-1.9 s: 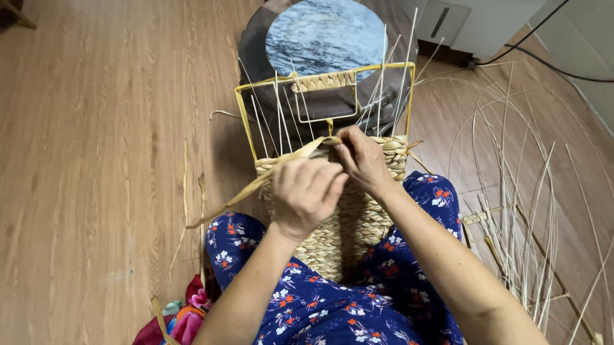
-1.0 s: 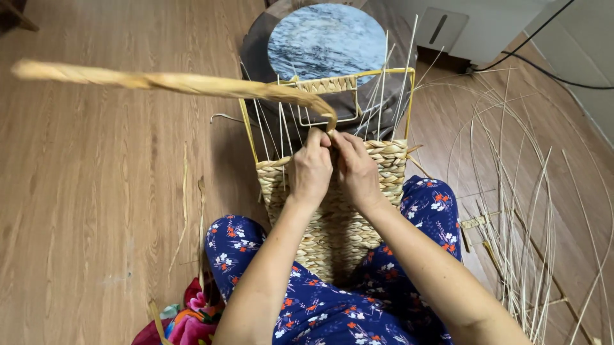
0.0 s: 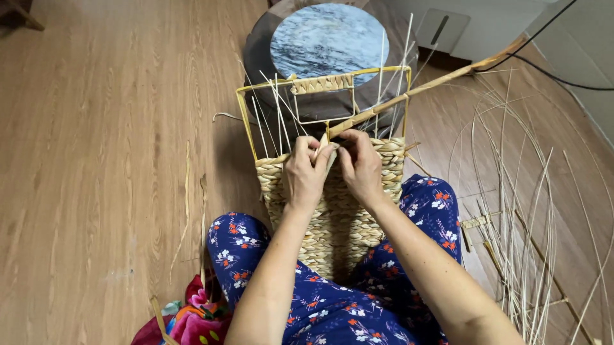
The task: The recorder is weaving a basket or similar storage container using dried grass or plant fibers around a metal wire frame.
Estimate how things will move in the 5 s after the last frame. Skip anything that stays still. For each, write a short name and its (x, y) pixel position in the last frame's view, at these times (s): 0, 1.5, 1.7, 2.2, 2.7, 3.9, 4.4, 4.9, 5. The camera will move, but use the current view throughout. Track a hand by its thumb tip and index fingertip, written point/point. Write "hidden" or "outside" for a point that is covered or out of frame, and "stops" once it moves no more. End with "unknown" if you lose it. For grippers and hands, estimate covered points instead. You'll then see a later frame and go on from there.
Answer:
dried fiber strand with orange tip: (422, 88) (322, 146) (242, 164) (259, 209) (249, 218) (278, 203) (269, 212) stops
left hand: (331, 148)/(316, 145) (306, 184)/(300, 180) (259, 181)/(263, 176) (333, 207)/(316, 172) (303, 157)/(302, 148) (266, 175)/(263, 167) (237, 310)/(235, 305) unknown
right hand: (343, 148)/(347, 134) (335, 150)/(337, 142) (335, 151)/(337, 142) (350, 145)/(346, 137) (319, 155)/(317, 147) (317, 147)/(322, 142) stops

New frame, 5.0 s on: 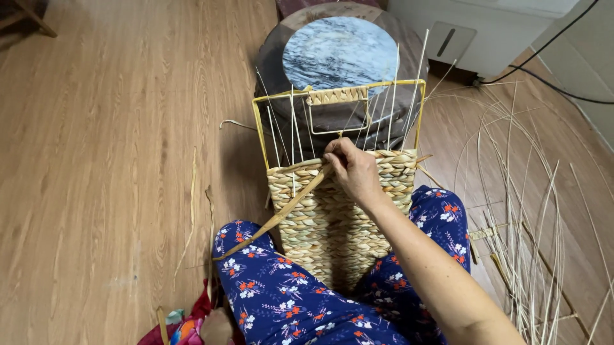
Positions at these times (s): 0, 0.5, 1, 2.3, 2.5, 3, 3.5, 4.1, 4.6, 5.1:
dried fiber strand with orange tip: (278, 217) (282, 222) (268, 201) (222, 163) (216, 117) (310, 241) (283, 236) (284, 189) (286, 147) (297, 161)
long pale dried fiber strand: hidden hidden (223, 240) (197, 272) (155, 248) (279, 276) (267, 172) (177, 211) (208, 207) (235, 203)
left hand: (222, 302)/(223, 310) (163, 172)/(160, 161) (325, 162)/(328, 152) (306, 164)/(301, 153) (320, 164)/(315, 163) (320, 177)/(319, 165) (285, 168)/(278, 168) (282, 175)/(275, 166) (279, 160)/(282, 132) (295, 165)/(294, 162)
right hand: (327, 154)/(331, 149) (332, 153)/(336, 148) (343, 170)/(348, 165) (320, 164)/(319, 151) (322, 156)/(325, 148) (320, 148)/(321, 144) (319, 149)/(323, 144) (310, 171)/(304, 153) (308, 162)/(311, 157) (312, 159)/(309, 157)

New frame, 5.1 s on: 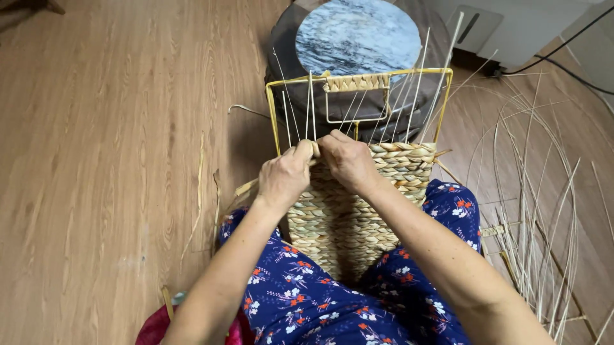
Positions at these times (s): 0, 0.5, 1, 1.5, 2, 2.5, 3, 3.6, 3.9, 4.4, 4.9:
dried fiber strand with orange tip: (309, 149) (296, 163) (315, 155) (253, 227) (294, 179) (303, 171) (220, 150) (252, 113) (225, 167) (245, 154) (242, 176)
long pale dried fiber strand: (245, 189) (179, 129) (252, 205) (260, 196) (233, 211) (237, 193) (259, 188) (282, 182) (293, 180) (299, 176) (297, 173)
left hand: (306, 153)/(306, 149) (283, 152)/(282, 150) (303, 134)/(311, 136) (302, 152)/(314, 145) (287, 170)/(264, 141) (305, 174)/(292, 158) (295, 158)/(289, 153) (304, 151)/(304, 149) (288, 157)/(279, 143) (295, 152)/(291, 152) (299, 182)/(292, 155)
right hand: (324, 147)/(322, 145) (322, 144)/(325, 137) (326, 137)/(329, 130) (324, 139)/(325, 133) (319, 148)/(314, 142) (316, 140)/(321, 132) (301, 153)/(300, 144) (316, 138)/(316, 132) (308, 145)/(307, 140) (310, 149)/(308, 142) (310, 135)/(313, 130)

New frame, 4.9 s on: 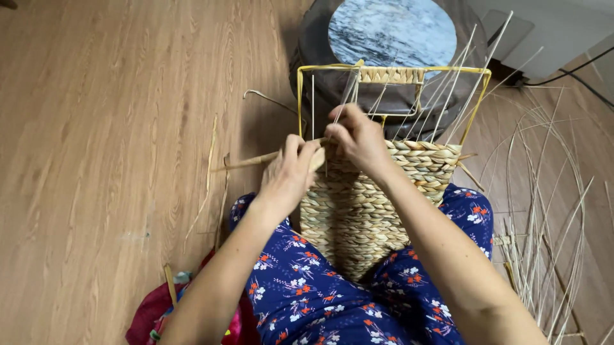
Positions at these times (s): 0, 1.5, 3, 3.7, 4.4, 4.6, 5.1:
dried fiber strand with orange tip: (261, 159) (291, 188) (289, 160) (221, 153) (223, 107) (223, 103) (230, 152)
long pale dried fiber strand: (316, 161) (293, 144) (262, 77) (281, 207) (272, 137) (265, 128) (314, 124)
left hand: (317, 171)/(313, 143) (293, 148)/(285, 138) (286, 119)/(289, 108) (259, 147)/(257, 141) (296, 146)/(287, 138) (291, 138)/(284, 131) (306, 131)/(314, 124)
right hand: (333, 123)/(336, 118) (312, 126)/(318, 121) (311, 124)/(318, 113) (290, 127)/(283, 119) (276, 126)/(281, 119) (277, 127)/(282, 121) (322, 131)/(323, 111)

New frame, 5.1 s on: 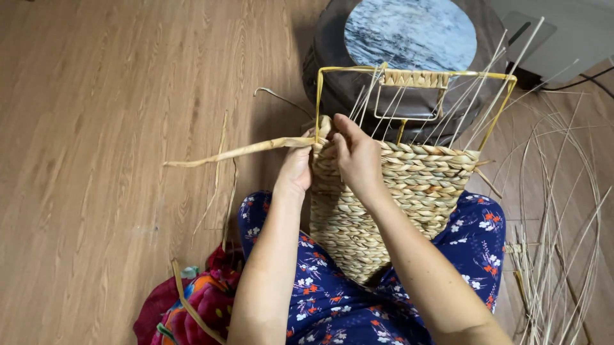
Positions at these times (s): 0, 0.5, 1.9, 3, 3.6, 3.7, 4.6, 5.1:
dried fiber strand with orange tip: (240, 151) (242, 155) (352, 125) (339, 141) (371, 148) (369, 147) (392, 147) (406, 147)
long pale dried fiber strand: (324, 127) (305, 63) (328, 226) (328, 226) (331, 230) (328, 233) (365, 141) (342, 136)
left hand: (316, 134)/(324, 126) (318, 135)/(330, 133) (318, 136)/(324, 128) (337, 140)/(338, 137) (329, 126)/(326, 125) (327, 131)/(328, 129) (340, 143)/(340, 133) (327, 137)/(334, 133)
right hand: (333, 134)/(334, 114) (326, 139)/(331, 114) (339, 143)/(341, 128) (349, 139)/(354, 138) (343, 193)/(327, 184) (348, 180)/(340, 175) (378, 148)/(379, 149) (341, 141)/(336, 147)

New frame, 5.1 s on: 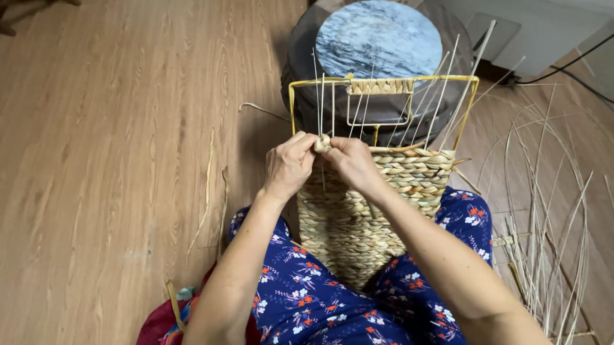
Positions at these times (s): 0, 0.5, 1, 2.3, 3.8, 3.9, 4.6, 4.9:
dried fiber strand with orange tip: (389, 149) (390, 169) (327, 198) (337, 176) (348, 196) (348, 197) (359, 142) (365, 138)
long pale dried fiber strand: (323, 145) (339, 142) (340, 127) (361, 158) (358, 152) (357, 151) (472, 175) hidden
left hand: (310, 146)/(317, 142) (310, 142)/(310, 136) (307, 135)/(313, 133) (307, 144)/(303, 136) (327, 141)/(313, 133) (334, 147)/(312, 136) (351, 155)/(345, 151) (333, 141)/(332, 138)
right hand: (325, 149)/(321, 155) (335, 153)/(327, 141) (341, 172)/(336, 172) (365, 165)/(383, 161) (363, 157)/(380, 154) (363, 157)/(380, 154) (373, 150)/(369, 141) (364, 150)/(359, 149)

